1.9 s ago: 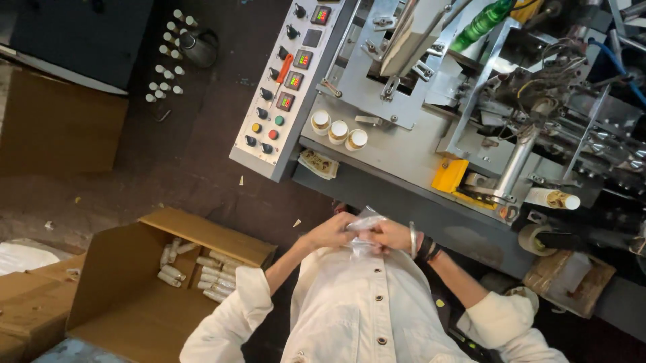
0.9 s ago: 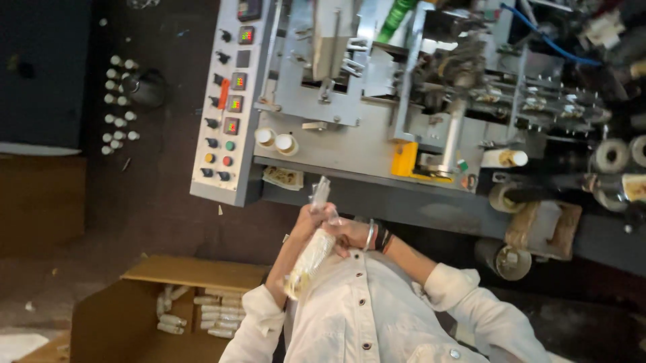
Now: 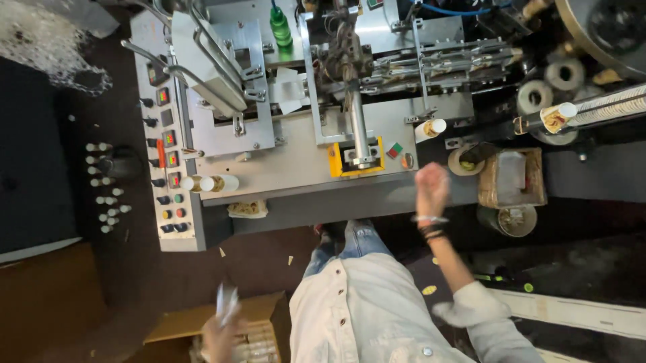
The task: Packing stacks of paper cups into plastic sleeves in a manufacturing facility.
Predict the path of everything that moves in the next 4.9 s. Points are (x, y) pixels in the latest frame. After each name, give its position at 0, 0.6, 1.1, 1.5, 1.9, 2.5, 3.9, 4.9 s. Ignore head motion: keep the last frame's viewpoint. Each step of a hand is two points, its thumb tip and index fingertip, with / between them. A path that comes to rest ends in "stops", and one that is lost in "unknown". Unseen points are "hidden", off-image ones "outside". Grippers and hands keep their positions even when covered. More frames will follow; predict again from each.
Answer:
tall stack of paper cups: (430, 130) (443, 133) (420, 195) (388, 200) (314, 224) (240, 255) (226, 281) (234, 274)
clear plastic sleeve: (226, 305) (249, 292) (280, 275) (321, 253) (195, 254) hidden (210, 275) (214, 272)
left hand: (241, 311)/(236, 311) (579, 343)/(534, 321) outside/(615, 310) (327, 257)/(320, 269) (216, 259)/(213, 251) (243, 247)/(223, 214) (226, 288)/(212, 261) (229, 280)/(222, 254)
right hand: (412, 177)/(422, 171) (426, 136)/(438, 132) (413, 199)/(424, 192) (367, 205)/(377, 193) (290, 246)/(288, 231) (269, 206)/(263, 199) (234, 197)/(244, 174) (239, 202)/(248, 172)

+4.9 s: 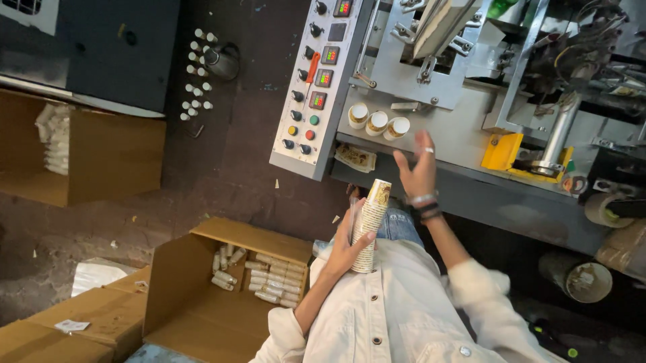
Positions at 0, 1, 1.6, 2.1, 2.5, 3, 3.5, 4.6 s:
tall stack of paper cups: (370, 226) (375, 227) (417, 190) (420, 138) (425, 135) stops
small stack of paper cups: hidden hidden hidden (355, 193) (356, 193) (394, 179) (445, 162) (488, 143)
clear plastic sleeve: (354, 216) (359, 216) (374, 195) (336, 187) (335, 187) (364, 179) (389, 185) (412, 197)
left hand: (373, 233)/(364, 201) (377, 235)/(371, 205) (384, 196)/(395, 205) (346, 187)/(358, 187) (347, 188)/(357, 184) (373, 178)/(382, 170) (378, 178)/(398, 183) (404, 199)/(406, 209)
right hand: (395, 155)/(427, 130) (397, 189)/(401, 167) (407, 201)/(414, 185) (408, 143)/(427, 132) (419, 137)/(439, 120) (414, 176)/(428, 155) (435, 165)/(455, 154) (425, 196)/(425, 193)

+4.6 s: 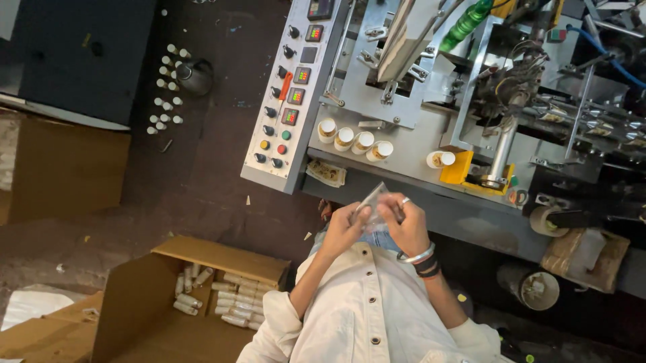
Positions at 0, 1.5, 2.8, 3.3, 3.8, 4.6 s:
tall stack of paper cups: (380, 151) (380, 151) (334, 240) hidden hidden hidden
clear plastic sleeve: (372, 207) (378, 229) (333, 235) hidden hidden hidden
clear plastic sleeve: hidden hidden (326, 202) (222, 293) (328, 213) (359, 223)
left hand: (365, 208)/(368, 219) (368, 236)/(369, 230) (335, 213)/(339, 216) (245, 282)/(242, 271) (322, 217)/(328, 218) (355, 204)/(350, 217)
right hand: (383, 205)/(384, 203) (374, 239)/(375, 242) (356, 188)/(348, 194) (317, 218)/(315, 210) (340, 207)/(339, 210) (374, 202)/(371, 213)

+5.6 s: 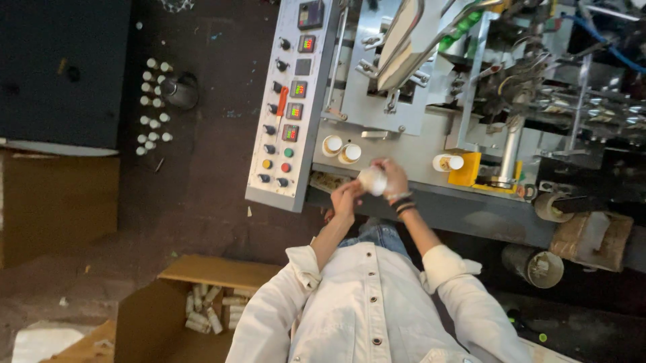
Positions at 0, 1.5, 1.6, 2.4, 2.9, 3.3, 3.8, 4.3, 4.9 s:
tall stack of paper cups: hidden outside outside (586, 206) (450, 210) (449, 200) (378, 205) (341, 222) (327, 186)
short stack of paper cups: hidden hidden hidden hidden hidden hidden hidden (390, 162) (356, 145)
left hand: (355, 182)/(358, 181) (345, 261)/(346, 259) (354, 254)/(357, 254) (411, 228)/(409, 221) (499, 186)/(475, 142) (409, 237)/(405, 212) (377, 244)/(370, 199) (348, 223)/(339, 195) (331, 183)/(321, 164)
right hand: (372, 170)/(374, 163) (626, 225)/(625, 231) outside unknown

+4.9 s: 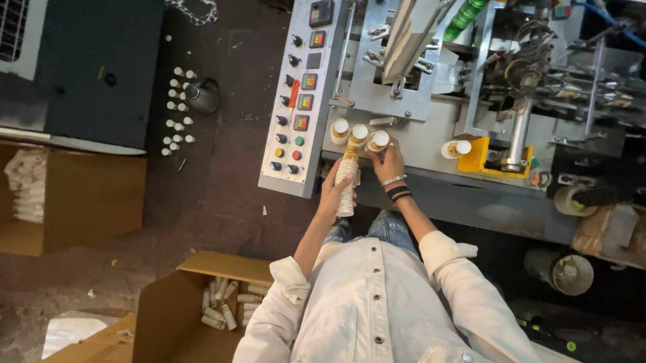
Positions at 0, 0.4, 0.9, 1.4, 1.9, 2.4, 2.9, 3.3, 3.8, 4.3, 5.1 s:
tall stack of paper cups: (347, 182) (357, 198) (419, 214) (431, 214) (352, 186) (328, 196) (340, 196) (361, 208) (389, 192) (402, 147) (400, 149)
small stack of paper cups: hidden hidden hidden hidden hidden hidden hidden hidden hidden (352, 192) (371, 192)
left hand: (352, 176)/(342, 158) (365, 200)/(356, 174) (419, 229)/(426, 194) (429, 230)/(438, 198) (359, 190)/(351, 159) (331, 196)/(320, 173) (344, 194)/(335, 171) (359, 199)/(364, 189) (361, 192)/(371, 199) (341, 186)/(351, 186) (360, 188)/(371, 186)
right hand: (368, 149)/(383, 136) (414, 144)/(418, 137) (416, 149)/(420, 146) (414, 152)/(418, 148) (412, 143)/(420, 135) (377, 142)/(388, 124) (375, 144)/(391, 124) (380, 182)/(386, 163) (380, 200)/(385, 184) (393, 151)/(410, 136) (409, 163)/(418, 149)

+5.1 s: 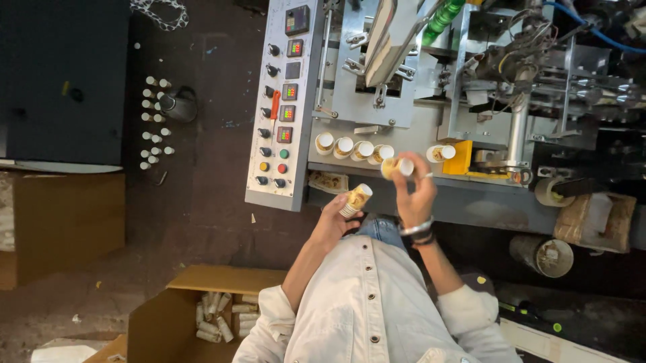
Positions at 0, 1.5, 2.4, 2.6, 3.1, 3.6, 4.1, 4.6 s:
clear plastic sleeve: hidden hidden (588, 197) (588, 197) (578, 199) (586, 203) (623, 218) (586, 207)
left hand: (344, 198)/(355, 194) (361, 211)/(365, 203) (460, 231)/(453, 226) (456, 229)/(450, 223) (469, 225)/(459, 218) (483, 226)/(470, 217) (507, 222)/(497, 210) (566, 222)/(554, 216)
right hand: (390, 171)/(398, 156) (427, 206)/(449, 190) (578, 207)/(598, 210) (570, 206)/(588, 204) (568, 213)/(569, 210) (594, 213)/(593, 209) (643, 224)/(630, 227) (605, 207)/(593, 198)

